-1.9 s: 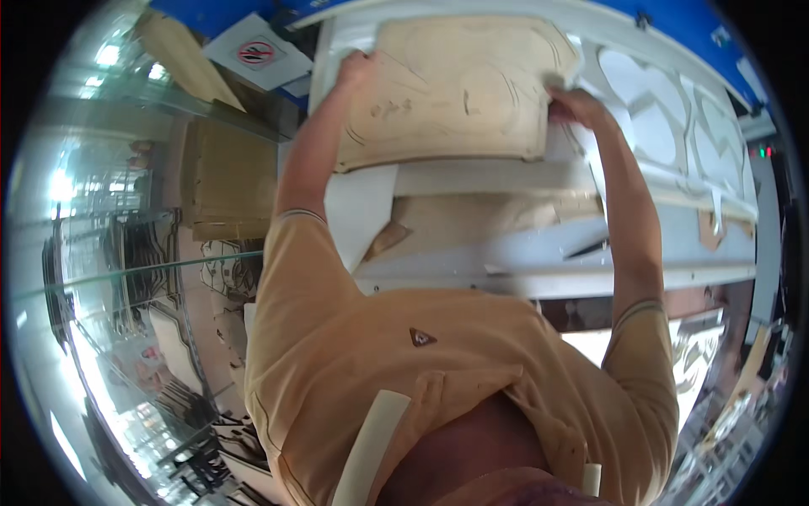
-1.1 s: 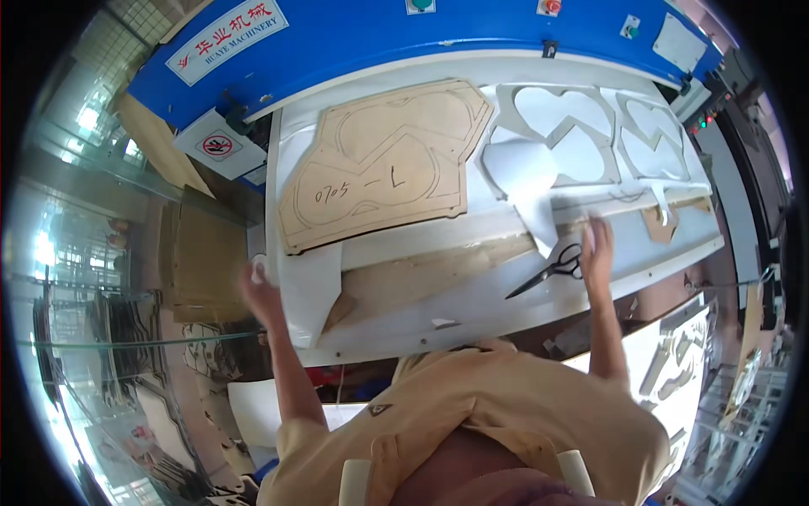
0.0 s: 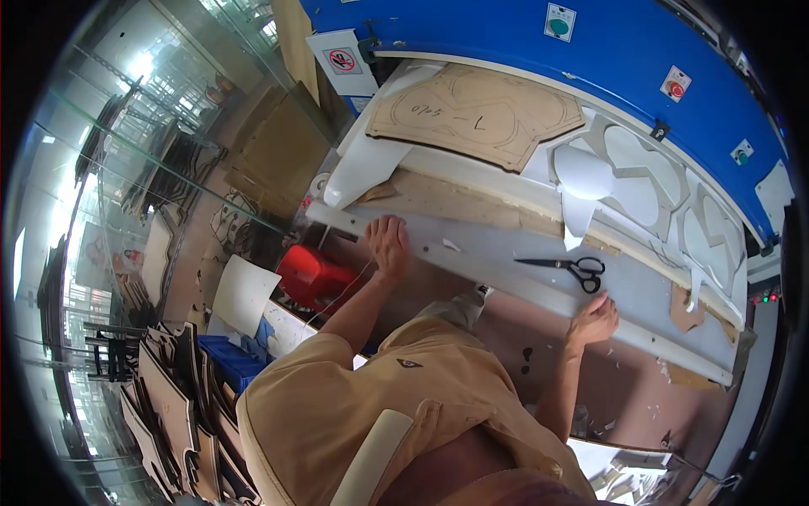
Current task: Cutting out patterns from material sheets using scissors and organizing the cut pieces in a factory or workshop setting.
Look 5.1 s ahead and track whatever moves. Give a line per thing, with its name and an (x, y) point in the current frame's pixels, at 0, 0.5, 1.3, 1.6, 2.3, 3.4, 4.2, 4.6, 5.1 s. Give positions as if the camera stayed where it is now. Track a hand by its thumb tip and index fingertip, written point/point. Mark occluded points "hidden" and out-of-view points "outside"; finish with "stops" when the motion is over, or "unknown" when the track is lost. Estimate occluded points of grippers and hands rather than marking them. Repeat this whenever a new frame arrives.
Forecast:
white sliding press table: (531, 215) (540, 167) (579, 133) (586, 174) (586, 174) (753, 243) (510, 198) (496, 290) (565, 273)
left hand: (403, 227)/(403, 226) (429, 160)/(427, 164) (457, 117)/(456, 121) (501, 67)/(496, 65) (578, 3)/outside (720, 232)/(725, 222) (431, 213)/(428, 218) (417, 314)/(411, 319) (482, 301)/(475, 307)
right hand: (603, 295)/(597, 299) (608, 216)/(606, 228) (622, 168)/(620, 180) (695, 169)/(692, 171) unknown

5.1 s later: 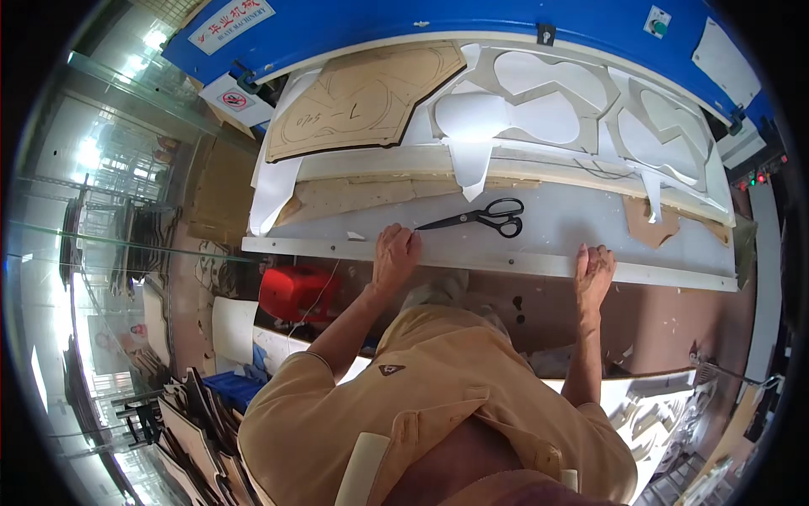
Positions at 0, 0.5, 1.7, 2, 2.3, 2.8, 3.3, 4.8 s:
wooden cutting die board: (358, 101) (358, 101) (340, 113) (338, 111) (338, 107) (341, 102) (337, 103) (581, 134)
white sliding press table: (487, 183) (473, 205) stops
left hand: (416, 237)/(411, 244) (334, 189)/(328, 189) (245, 103)/(243, 107) (239, 104)/(239, 107) (236, 106)/(237, 109) (243, 96)/(247, 103) (241, 82)/(248, 87) (410, 41)/(427, 58)
right hand: (582, 249)/(583, 258) (540, 187)/(540, 193) (281, 102)/(287, 108) (275, 100)/(281, 108) (262, 95)/(274, 102) (261, 93)/(273, 94) (283, 84)/(290, 86) outside

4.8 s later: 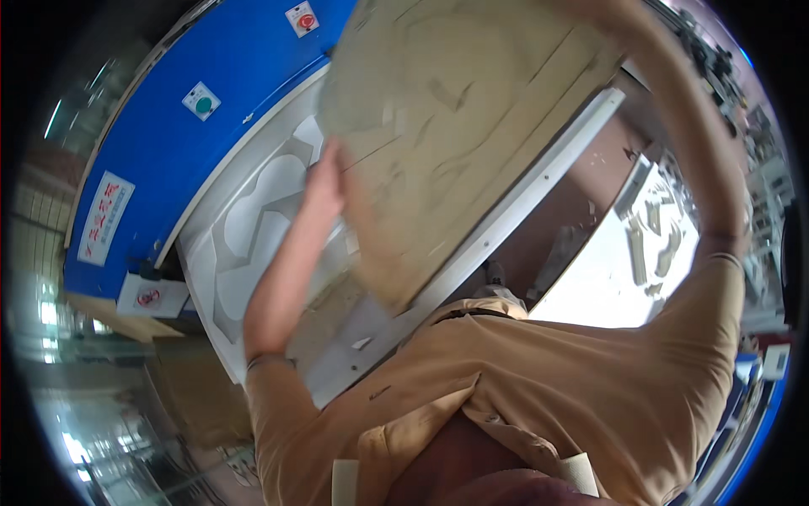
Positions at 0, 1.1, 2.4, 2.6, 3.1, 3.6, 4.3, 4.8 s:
wooden cutting die board: (461, 126) (565, 95) (528, 137) (542, 127) (551, 136) (540, 139) stops
left hand: (332, 145)/(347, 153) (515, 86)/(534, 84) (500, 143)/(496, 139) (526, 124)/(522, 124) (534, 135)/(537, 141) (482, 116)/(465, 118) (484, 119)/(467, 119) (482, 121)/(471, 125)
right hand: outside (546, 58)/(540, 58) (593, 89)/(588, 109) (597, 81)/(592, 100) (599, 89)/(596, 104) (562, 83)/(564, 86) (557, 85)/(561, 85) (561, 82)/(562, 80)

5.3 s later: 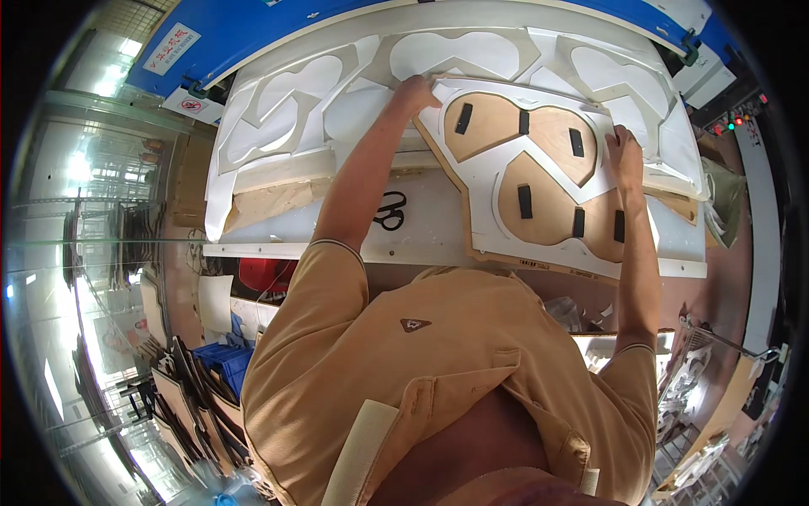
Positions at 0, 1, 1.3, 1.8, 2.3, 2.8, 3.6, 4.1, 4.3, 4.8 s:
bunch of pointed white cut pieces: hidden hidden hidden hidden hidden hidden (629, 147) (640, 139) (649, 150) (549, 149)
left hand: (437, 107)/(421, 98) (434, 93)/(422, 81) (430, 70)/(428, 54) (433, 104)/(419, 94) (449, 102)/(435, 88) (448, 100)/(434, 81) (562, 134)/(566, 117) (595, 194)/(602, 177) (499, 120)/(491, 109) (434, 104)/(419, 99)
right hand: (610, 137)/(613, 130) (609, 130)/(611, 127) (611, 136)/(611, 132) (625, 136)/(624, 132) (630, 140)/(630, 134) (630, 144)/(629, 136) (624, 145)/(622, 143) (660, 140)/(658, 147) (653, 154)/(649, 151) (559, 150)/(553, 150)

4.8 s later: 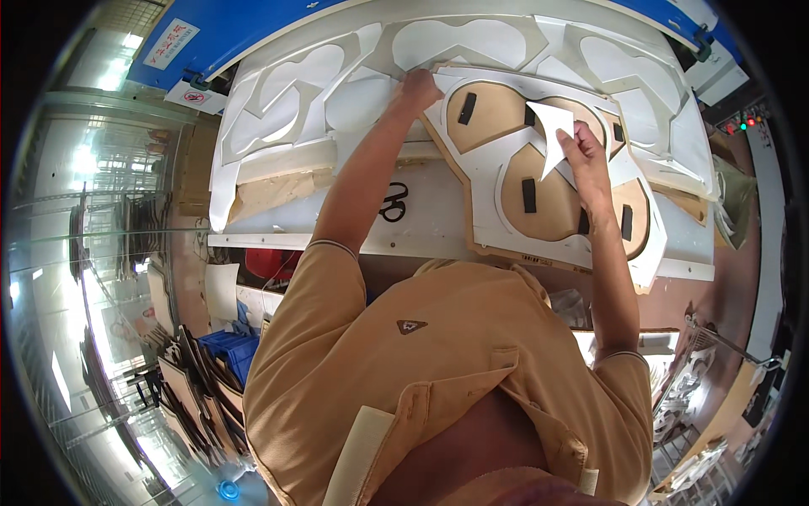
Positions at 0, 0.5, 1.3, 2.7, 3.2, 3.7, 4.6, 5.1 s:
bunch of pointed white cut pieces: (554, 133) (551, 139) (514, 116) (514, 129) (516, 130) (533, 121) (535, 146) (492, 127)
left hand: (439, 85)/(423, 81) (434, 73)/(423, 69) (479, 102)/(474, 92) (445, 86)/(427, 79) (444, 80)/(433, 77) (524, 130)/(521, 122) (431, 72)/(436, 71) (483, 103)/(485, 93)
right hand: (563, 134)/(557, 134) (559, 142)/(552, 140) (522, 125)/(518, 123) (521, 121)/(516, 118) (526, 121)/(521, 120) (538, 121)/(528, 116) (555, 139)/(549, 139) (517, 115)/(507, 114)

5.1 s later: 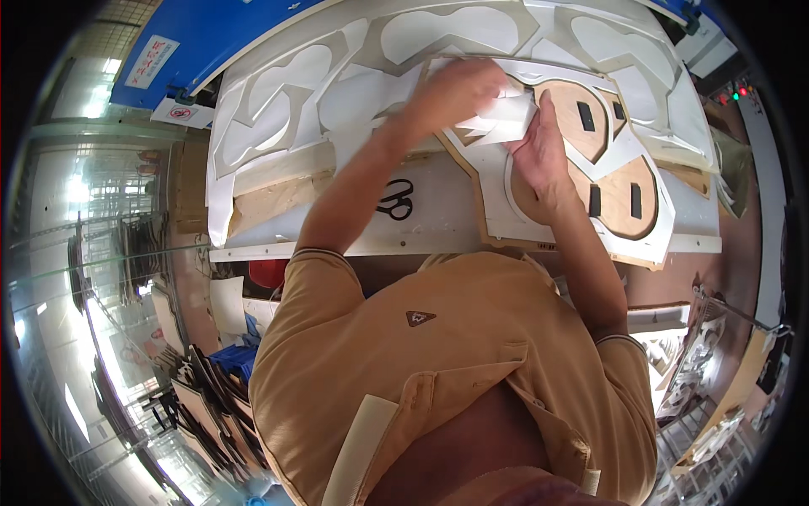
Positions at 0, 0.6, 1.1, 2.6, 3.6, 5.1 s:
bunch of pointed white cut pieces: (503, 118) (521, 127) (526, 136) (579, 174) (550, 156) (595, 142)
left hand: (494, 94)/(495, 83) (433, 66)/(440, 59) (431, 86)/(423, 83) (495, 205)/(487, 198) (547, 182)/(544, 169) (594, 150)/(590, 137)
right hand: (528, 105)/(517, 104) (538, 126)/(536, 122) (543, 132)/(539, 127) (595, 166)/(594, 162) (567, 149)/(572, 140) (675, 222)/(686, 218)

